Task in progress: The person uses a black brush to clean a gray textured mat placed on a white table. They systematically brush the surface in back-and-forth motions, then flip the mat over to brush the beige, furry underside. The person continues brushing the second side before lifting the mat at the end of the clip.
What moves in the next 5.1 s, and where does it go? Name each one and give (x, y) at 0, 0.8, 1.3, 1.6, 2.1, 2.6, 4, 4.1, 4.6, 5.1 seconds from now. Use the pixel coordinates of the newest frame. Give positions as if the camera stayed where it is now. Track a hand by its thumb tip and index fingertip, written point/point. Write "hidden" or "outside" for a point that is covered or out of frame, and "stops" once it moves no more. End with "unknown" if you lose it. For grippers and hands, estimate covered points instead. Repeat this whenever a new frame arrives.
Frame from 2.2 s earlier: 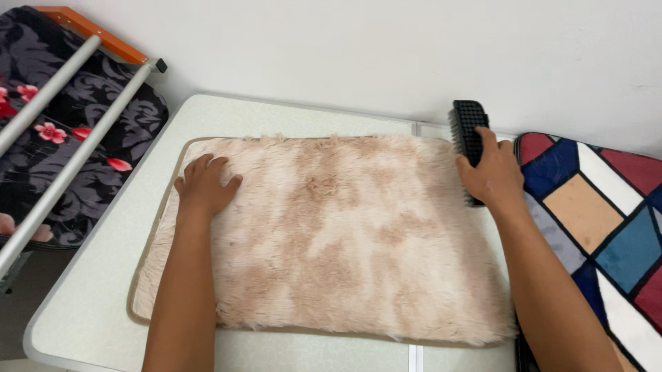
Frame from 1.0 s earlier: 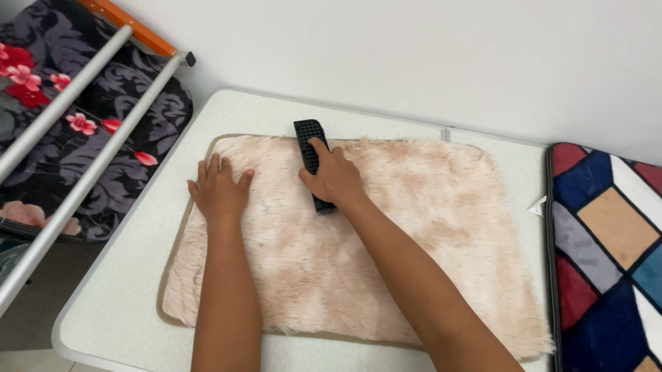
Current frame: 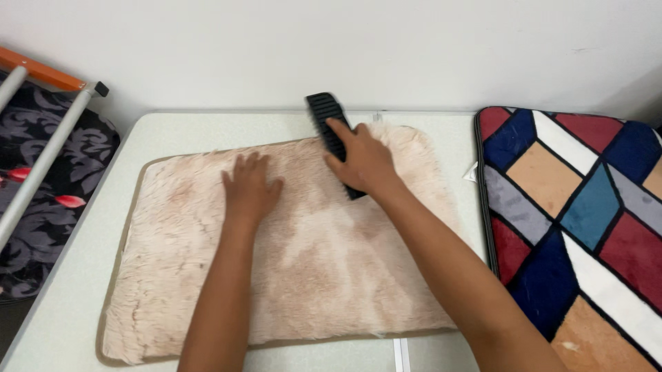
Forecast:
beige furry mat: (284, 246) (293, 238) (296, 237) (285, 235) (294, 230) (299, 238) (302, 223) (301, 221) (295, 219) (290, 225)
black brush: (337, 145) (436, 140) (378, 147) (408, 157) (425, 153) (325, 184) (206, 282) (209, 286) (345, 252) (358, 253)
left hand: (281, 181)/(265, 157) (336, 200)/(316, 171) (333, 195)/(313, 169) (323, 191)/(300, 165) (354, 224)/(346, 197) (104, 242)/(109, 231) (140, 273)/(104, 245) (140, 273)/(104, 245) (140, 272)/(107, 244) (265, 260)/(265, 225)
right hand: (328, 158)/(333, 120) (430, 144)/(434, 121) (380, 159)/(380, 128) (405, 165)/(406, 139) (419, 162)/(422, 135) (315, 201)/(333, 156) (190, 301)/(209, 258) (195, 307)/(210, 261) (336, 270)/(347, 229) (354, 275)/(361, 231)

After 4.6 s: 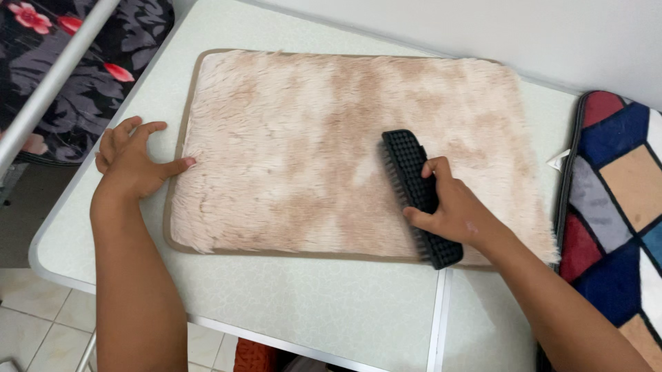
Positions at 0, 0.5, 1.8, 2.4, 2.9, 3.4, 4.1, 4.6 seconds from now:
beige furry mat: (357, 155) (366, 158) (366, 158) (382, 165) (383, 163) (384, 168) (381, 163) (373, 160)
black brush: (420, 198) (451, 202) (540, 135) (245, 124) (255, 104) (287, 59) (339, 69) (305, 65)
left hand: (196, 170)/(165, 133) (336, 187)/(341, 151) (391, 197)/(383, 142) (186, 126)/(187, 103) (194, 125)/(197, 108) (190, 121)/(195, 106) (187, 118)/(194, 105) (187, 117)/(194, 104)
right hand: (407, 214)/(426, 176) (431, 223)/(451, 180) (529, 147)/(557, 120) (227, 133)/(246, 95) (239, 112)/(251, 74) (284, 74)/(290, 37) (334, 79)/(338, 59) (305, 91)/(302, 61)

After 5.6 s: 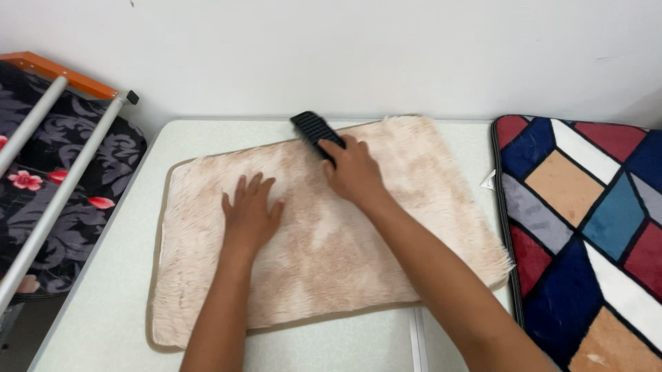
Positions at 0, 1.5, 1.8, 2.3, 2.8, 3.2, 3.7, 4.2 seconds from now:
beige furry mat: (321, 229) (316, 232) (319, 235) (318, 221) (314, 224) (310, 233) (343, 223) (581, 159)
black brush: (324, 145) (468, 136) (474, 139) (474, 139) (474, 139) (474, 139) (474, 139) hidden
left hand: (281, 201)/(271, 180) (306, 175)/(297, 158) (293, 150)/(290, 135) (286, 150)/(291, 130) (268, 139)/(269, 133) (237, 148)/(232, 135) (253, 85)/(250, 69) outside
right hand: (327, 165)/(325, 141) (452, 148)/(476, 121) (397, 143)/(395, 117) (360, 136)/(353, 112) (361, 129)/(364, 133) (369, 137)/(376, 141) (447, 163)/(454, 165) outside

